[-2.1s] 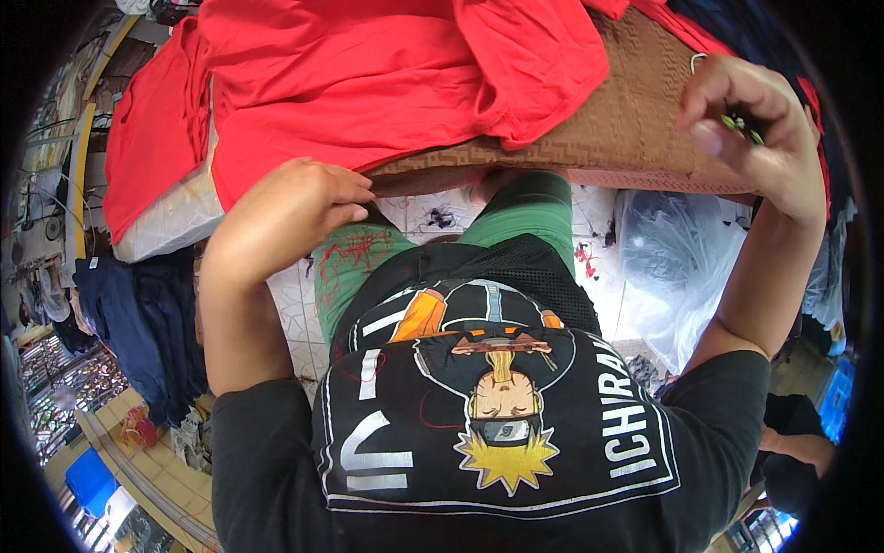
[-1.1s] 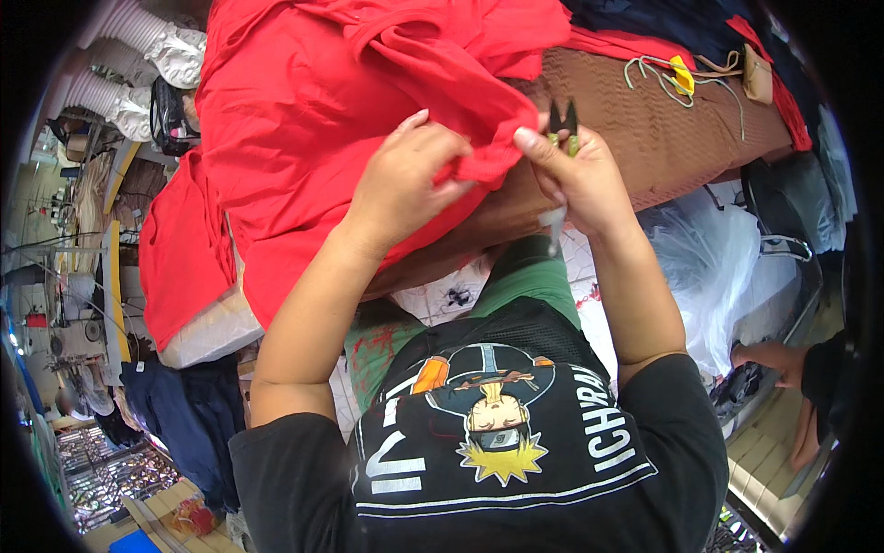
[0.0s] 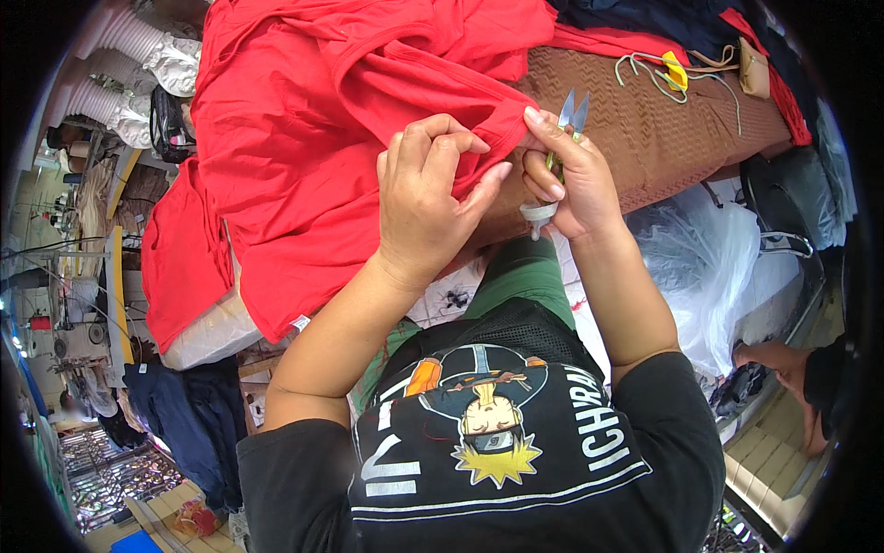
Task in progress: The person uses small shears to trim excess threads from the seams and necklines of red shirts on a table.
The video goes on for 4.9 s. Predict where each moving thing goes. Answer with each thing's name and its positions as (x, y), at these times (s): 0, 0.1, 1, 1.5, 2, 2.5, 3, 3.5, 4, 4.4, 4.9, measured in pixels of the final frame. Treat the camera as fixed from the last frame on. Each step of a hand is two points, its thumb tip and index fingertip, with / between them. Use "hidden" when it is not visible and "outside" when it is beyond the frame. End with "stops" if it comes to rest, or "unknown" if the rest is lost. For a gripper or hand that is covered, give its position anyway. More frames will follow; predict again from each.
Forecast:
red sleeveless shirt with label: (352, 152) (353, 152) (377, 147) (370, 153) (383, 186) (379, 197) (387, 194) (391, 206) (385, 193) (384, 204) (389, 201)
small yellow-green thread snips: (568, 131) (569, 132) (644, 147) (668, 78) (606, 168) (522, 179) (538, 157) (540, 152) (509, 197) (465, 236) (519, 167)
left hand: (493, 169)/(478, 152) (490, 165)/(476, 154) (315, 8)/(321, 1) (319, 16)/(315, 6) (316, 257)/(316, 231) (470, 239)/(469, 212) (471, 226)/(466, 216) (426, 301)/(426, 294) (421, 236)/(422, 223) (419, 249)/(414, 240) (406, 267)/(402, 291)
right hand: (533, 109)/(541, 136) (531, 111)/(542, 138) (596, 188)/(577, 156) (631, 106)/(607, 67) (594, 177)/(596, 152) (503, 181)/(499, 170) (511, 165)/(513, 156) (516, 158)/(509, 156) (487, 202)/(487, 191) (453, 250)/(457, 227) (501, 182)/(504, 165)

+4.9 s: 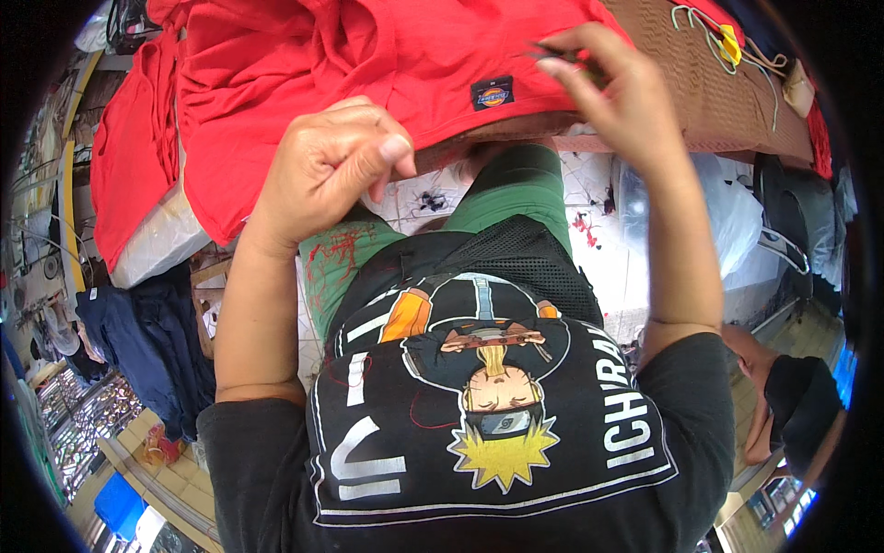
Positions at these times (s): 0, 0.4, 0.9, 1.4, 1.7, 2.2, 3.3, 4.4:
red sleeveless shirt with label: (380, 69) (380, 69) (397, 76) (398, 71) (400, 36) (361, 44) (302, 94) (319, 89)
small yellow-green thread snips: (569, 57) (621, 68) (590, 100) (578, 100) (610, 113) (596, 104) (442, 58) (591, 1)
left hand: (404, 148)/(389, 183) (539, 92)/(545, 78) (547, 89)/(541, 77) (549, 71)/(535, 75) (454, 120)/(431, 117) (341, 116)/(357, 97) (394, 88)/(391, 64) (145, 120)/(170, 93)
right hand: (543, 68)/(548, 50) (614, 79)/(603, 60) (584, 101)/(580, 92) (574, 106)/(575, 89) (592, 124)/(596, 88) (609, 114)/(600, 90) (425, 66)/(427, 51) (560, 1)/outside

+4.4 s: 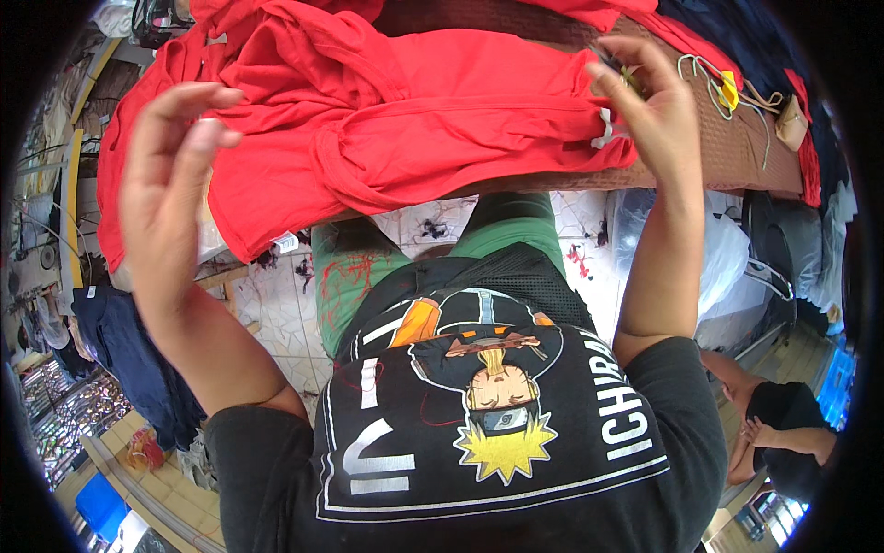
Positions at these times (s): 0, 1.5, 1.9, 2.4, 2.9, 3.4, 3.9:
red sleeveless shirt with label: (387, 131) (378, 112) (370, 89) (381, 122) (387, 118) (391, 121) (384, 124)
small yellow-green thread snips: (619, 69) (542, 110) (548, 129) (550, 145) (558, 134) (562, 126) (533, 143)
left hand: (206, 127)/(231, 102) (453, 161)/(450, 148) (480, 105)/(486, 60) (496, 166)/(496, 113) (499, 165)/(491, 109) (494, 131)/(490, 127) (494, 118)/(486, 119)
right hand: (592, 67)/(595, 44) (503, 107)/(507, 101) (514, 126)/(516, 114) (516, 141)/(518, 132) (527, 136)/(525, 133) (534, 120)/(540, 111) (526, 148)/(529, 134)

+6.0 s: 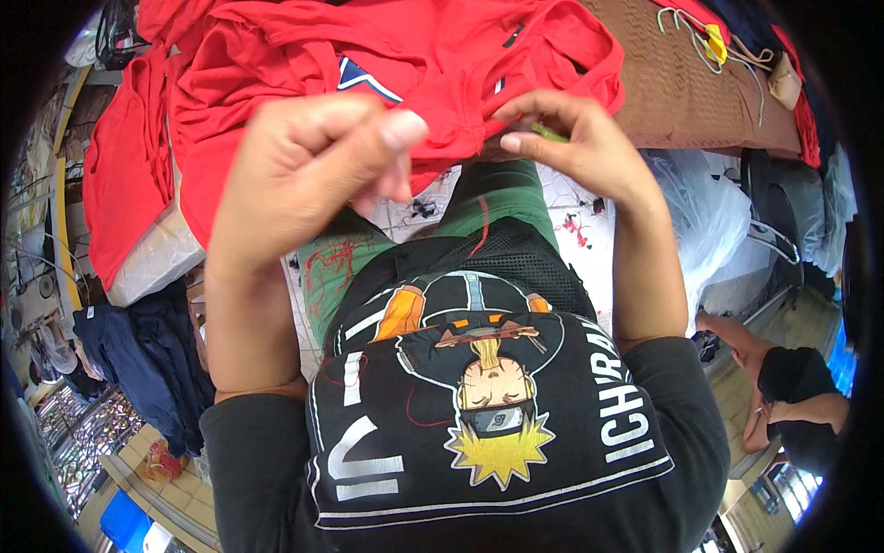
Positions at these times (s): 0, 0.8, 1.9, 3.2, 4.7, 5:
red sleeveless shirt with label: (373, 76) (352, 70) (318, 94) (318, 76) (342, 111) (307, 79)
small yellow-green thread snips: (539, 131) (490, 130) (490, 117) (519, 95) (521, 131) (530, 68)
left hand: (408, 141)/(384, 185) (423, 100)/(422, 101) (429, 92)/(436, 76) (433, 73)/(427, 72) (467, 162)/(494, 118) (442, 96)/(434, 47)
right hand: (509, 134)/(503, 113) (452, 142)/(448, 129) (465, 121)/(467, 105) (502, 100)/(506, 81) (491, 149)/(485, 133) (480, 83)/(473, 80)

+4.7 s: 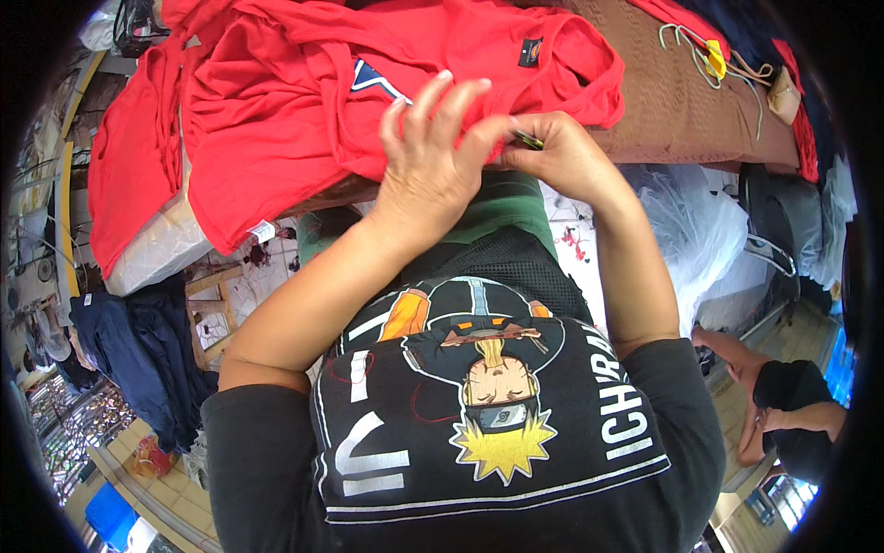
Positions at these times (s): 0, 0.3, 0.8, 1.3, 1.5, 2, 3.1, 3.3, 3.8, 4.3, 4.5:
red sleeveless shirt with label: (359, 111) (331, 74) (338, 59) (327, 66) (328, 59) (326, 59) (339, 87) (382, 100) (324, 103) (389, 42) (394, 42)
small yellow-green thread snips: (526, 140) (538, 80) (558, 182) (498, 79) (500, 80) (497, 79) (479, 163) (524, 205) (531, 78) (596, 29) (589, 36)
left hand: (475, 166)/(503, 124) (457, 101)/(452, 55) (427, 81)/(434, 65) (430, 99)/(449, 75) (422, 96)/(441, 83) (411, 65)/(415, 65) (403, 123)/(394, 86) (361, 89)/(350, 63) (427, 128)/(437, 87) (422, 43)/outside (422, 63)/outside
right hand: (498, 156)/(493, 140) (492, 92)/(485, 89) (501, 202)/(495, 187) (457, 86)/(451, 74) (457, 88)/(451, 82) (469, 93)/(482, 67) (484, 171)/(471, 147) (503, 222)/(484, 183) (479, 76)/(515, 117) (530, 27)/(548, 58) (530, 20)/(544, 28)

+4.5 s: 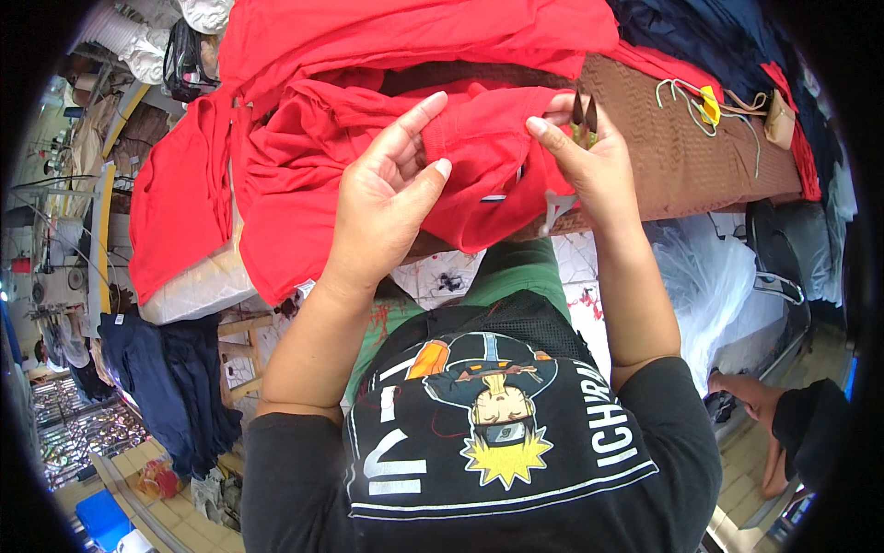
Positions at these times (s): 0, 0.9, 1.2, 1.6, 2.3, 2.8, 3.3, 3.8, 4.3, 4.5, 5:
red sleeveless shirt with label: (428, 145) (355, 158) (358, 172) (362, 173) (363, 168) (366, 172) (433, 199) (425, 184) (439, 200) (427, 201) (447, 176)
small yellow-green thread snips: (583, 124) (561, 130) (563, 134) (545, 171) (535, 173) (526, 177) (587, 123) (562, 228) (555, 193) (551, 193) (559, 182)
left hand: (451, 163)/(440, 98) (489, 161)/(488, 145) (487, 144)/(480, 151) (486, 134)/(478, 141) (490, 138)/(480, 141) (496, 145)/(489, 149) (416, 259)/(386, 253) (496, 247)/(504, 227) (452, 154)/(460, 156) (453, 186)/(459, 179) (454, 202)/(446, 190)
right hand: (535, 116)/(547, 120) (505, 139)/(502, 133) (538, 145)/(547, 123) (532, 181)/(536, 161) (519, 182)/(526, 165) (515, 186)/(521, 169) (584, 135)/(584, 112) (537, 245)/(532, 211) (522, 198)/(525, 195) (524, 201)/(525, 196) (528, 186)/(531, 181)

